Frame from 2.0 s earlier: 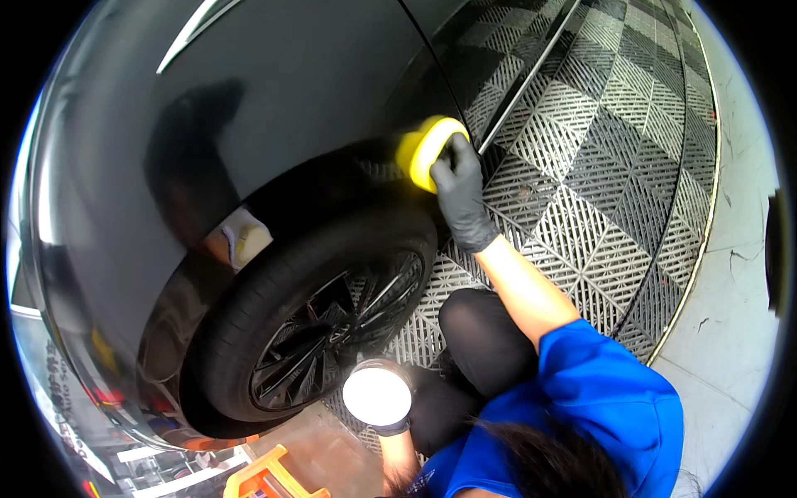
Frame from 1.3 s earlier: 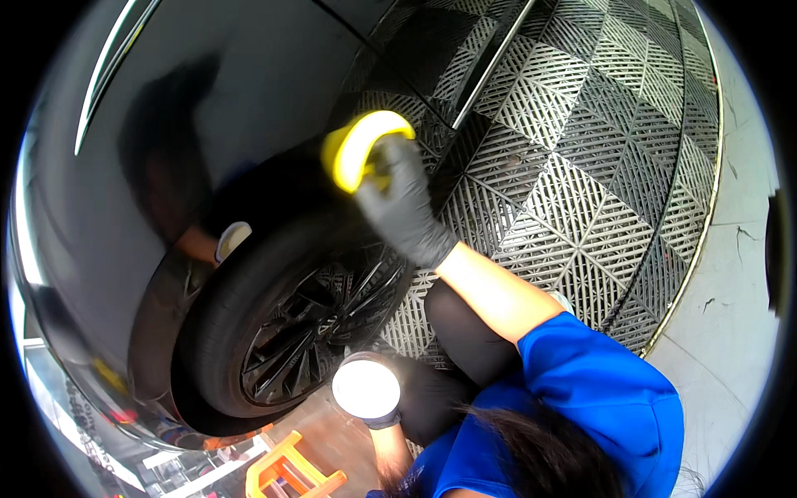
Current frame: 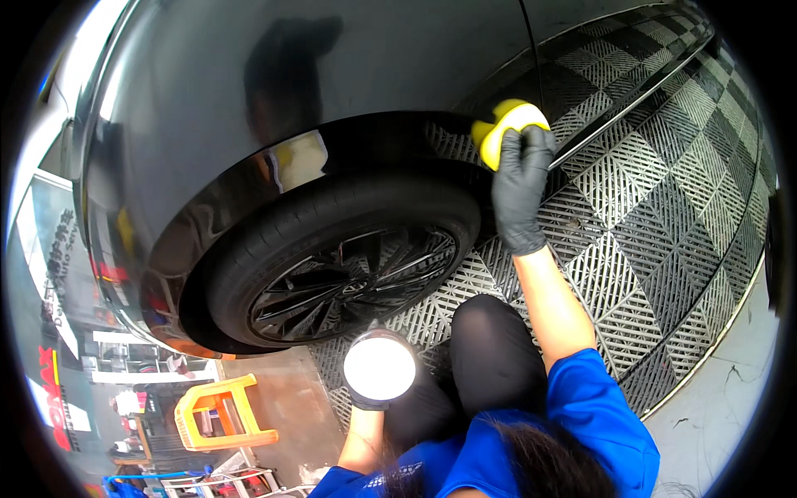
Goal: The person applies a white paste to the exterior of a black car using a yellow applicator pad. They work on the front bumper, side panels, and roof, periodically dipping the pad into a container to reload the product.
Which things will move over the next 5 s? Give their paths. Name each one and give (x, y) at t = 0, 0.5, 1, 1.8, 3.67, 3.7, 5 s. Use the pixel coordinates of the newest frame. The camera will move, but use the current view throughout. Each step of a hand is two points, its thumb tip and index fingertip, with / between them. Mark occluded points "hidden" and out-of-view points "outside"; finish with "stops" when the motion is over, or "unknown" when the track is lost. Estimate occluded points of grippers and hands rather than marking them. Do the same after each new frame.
yellow foam applicator pad: (512, 131) (429, 122) (538, 147) (220, 104) hidden hidden hidden
round brown tub of white paste: (380, 366) (379, 368) (381, 370) (376, 404) hidden hidden hidden
left hand: (356, 346)/(371, 336) (356, 351)/(370, 338) (365, 348)/(376, 340) (342, 369)/(376, 359) unknown
right hand: (507, 131)/(513, 135) (400, 157)/(415, 152) (546, 137)/(545, 131) (200, 121)/(228, 121) unknown

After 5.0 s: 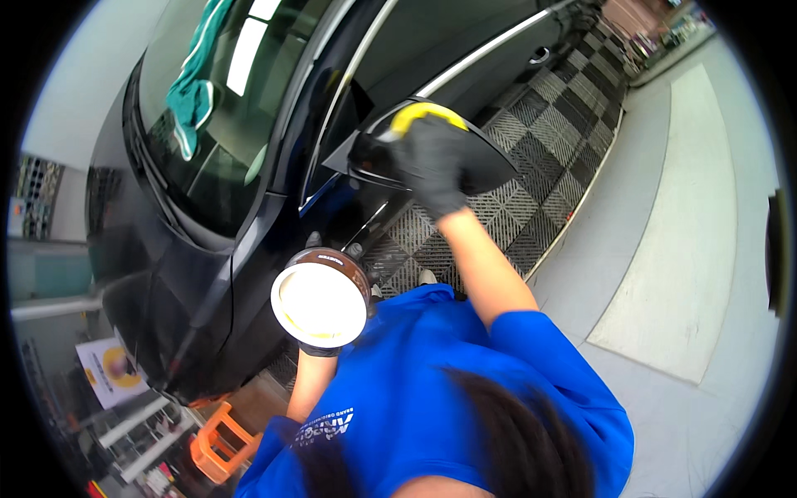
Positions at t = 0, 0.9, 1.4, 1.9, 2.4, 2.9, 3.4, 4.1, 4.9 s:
yellow foam applicator pad: (427, 120) (377, 156) (371, 151) (360, 149) (324, 59) (350, 16) (359, 3) outside outside
round brown tub of white paste: (320, 300) (323, 310) (308, 327) (311, 341) (299, 349) (294, 322) (307, 308) (276, 282) (436, 31)
left hand: (287, 281)/(312, 250) (292, 296)/(314, 267) (276, 317)/(290, 287) (277, 335)/(289, 307) (267, 341)/(277, 313) (262, 315)/(285, 283) (274, 303)/(286, 273) (241, 299)/(242, 256) (387, 13)/outside
right hand: (396, 141)/(411, 136) (366, 189)/(358, 178) (363, 185)/(360, 177) (352, 169)/(359, 167) (312, 66)/(326, 64) outside (352, 15)/(357, 5) outside outside

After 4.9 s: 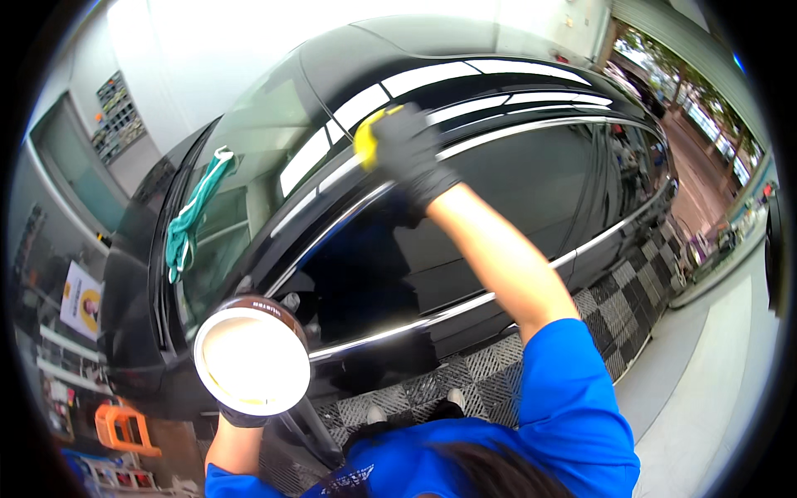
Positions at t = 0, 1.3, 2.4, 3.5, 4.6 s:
yellow foam applicator pad: (374, 137) (484, 202) (424, 374) outside hidden
round brown tub of white paste: (252, 357) (403, 314) (408, 376) outside hidden
left hand: (206, 334)/(242, 303) (355, 326)/(379, 288) (373, 394)/(382, 353) outside unknown
right hand: (379, 136)/(382, 133) (501, 225)/(499, 200) (442, 383)/(432, 368) (263, 457)/(241, 479) (123, 460)/(126, 457)

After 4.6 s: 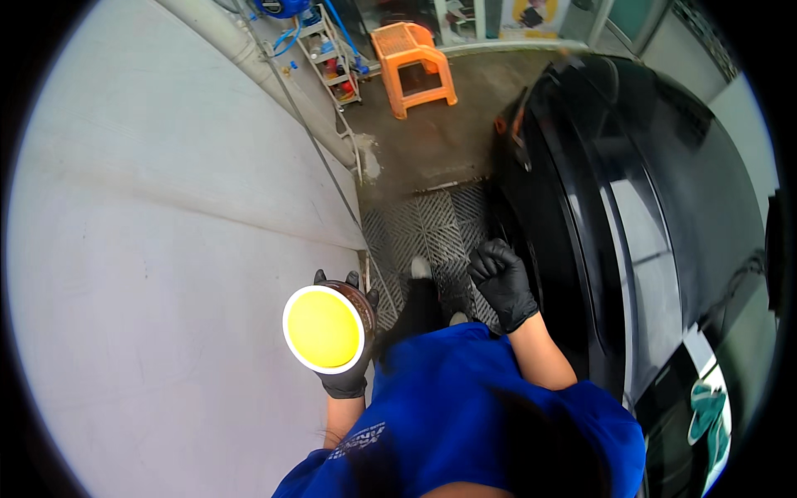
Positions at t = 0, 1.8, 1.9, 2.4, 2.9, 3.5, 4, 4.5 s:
yellow foam applicator pad: (323, 329) (376, 24) (385, 36) (414, 51) (460, 88) (448, 136) (452, 130) (464, 114)
round brown tub of white paste: (327, 327) (377, 25) (385, 37) (413, 52) (457, 89) (447, 140) (451, 134) (463, 117)
orange plastic step stool: (412, 66) (409, 61) (413, 62) (407, 74) (385, 122) (380, 192) (390, 261) (387, 280)
left hand: (375, 327)/(319, 276) (370, 28)/(367, 37) (378, 40)/(372, 49) (414, 50)/(393, 61) (465, 97)/(446, 111) (483, 165)/(441, 183) (447, 146)/(457, 178) (476, 120)/(469, 130)
right hand: (488, 244)/(504, 264) (422, 47)/(431, 58) (428, 48)/(436, 58) (411, 53)/(417, 64) (376, 94)/(386, 103) (352, 182)/(368, 182) (356, 258)/(377, 258) (353, 278)/(377, 288)

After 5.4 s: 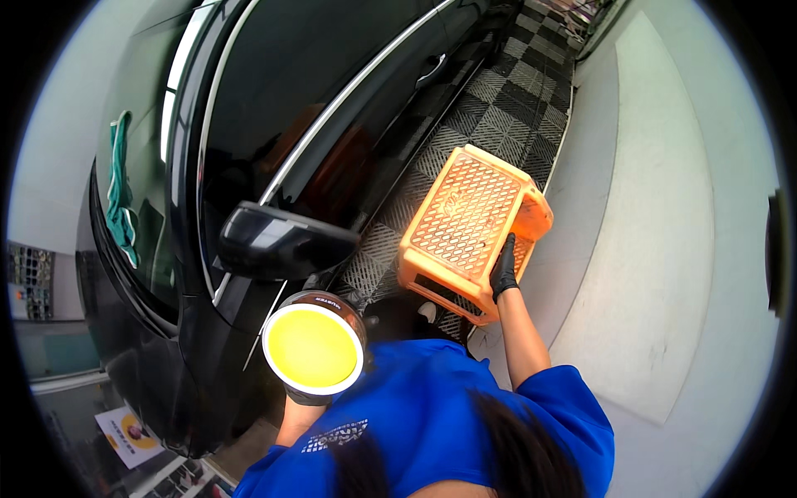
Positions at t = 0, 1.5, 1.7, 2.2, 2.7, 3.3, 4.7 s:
yellow foam applicator pad: (311, 349) (503, 201) (574, 63) outside hidden hidden hidden
round brown tub of white paste: (314, 345) (507, 212) (579, 67) outside hidden hidden hidden
orange plastic step stool: (472, 233) (460, 188) stops
left hand: (297, 327)/(314, 301) (382, 141)/(452, 127) outside/(508, 35) unknown
right hand: (511, 234)/(490, 232) (587, 215)/(563, 215) (583, 121)/(547, 121) outside unknown

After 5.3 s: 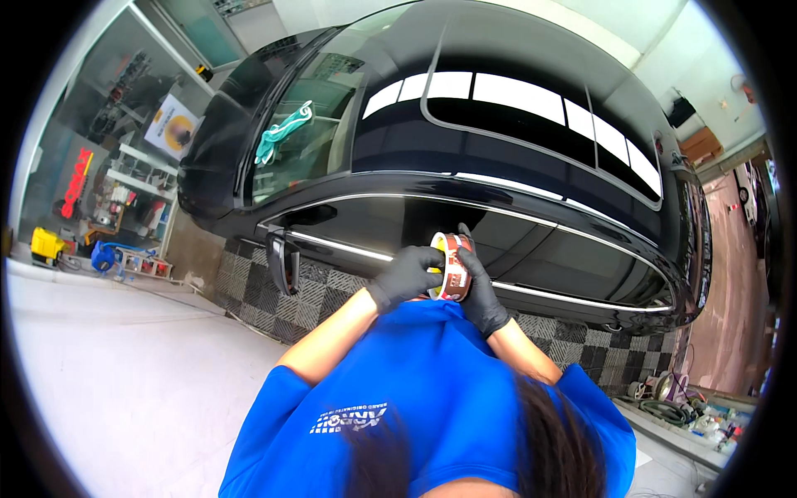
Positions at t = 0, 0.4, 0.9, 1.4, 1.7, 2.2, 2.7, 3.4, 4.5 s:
yellow foam applicator pad: (437, 265) (457, 254) (467, 252) (426, 224) (380, 181) (359, 86) (396, 47) (411, 57) (422, 43)
round brown tub of white paste: (451, 266) (464, 256) (471, 255) (458, 241) (467, 205) (469, 89) (472, 98) (475, 104) (466, 95)
left hand: (445, 280)/(452, 267) (450, 285)/(461, 265) (463, 273)/(465, 268) (406, 222)/(414, 214) (353, 180)/(368, 168) (346, 85)/(349, 85) (394, 46)/(391, 43) (409, 55)/(411, 46) (425, 43)/(425, 37)
right hand: (464, 252)/(462, 228) (491, 236)/(465, 231) (496, 235)/(475, 230) (486, 216)/(454, 213) (501, 186)/(471, 178) (494, 87)/(474, 79) (497, 97)/(478, 88) (498, 98)/(477, 89) (495, 90)/(467, 84)

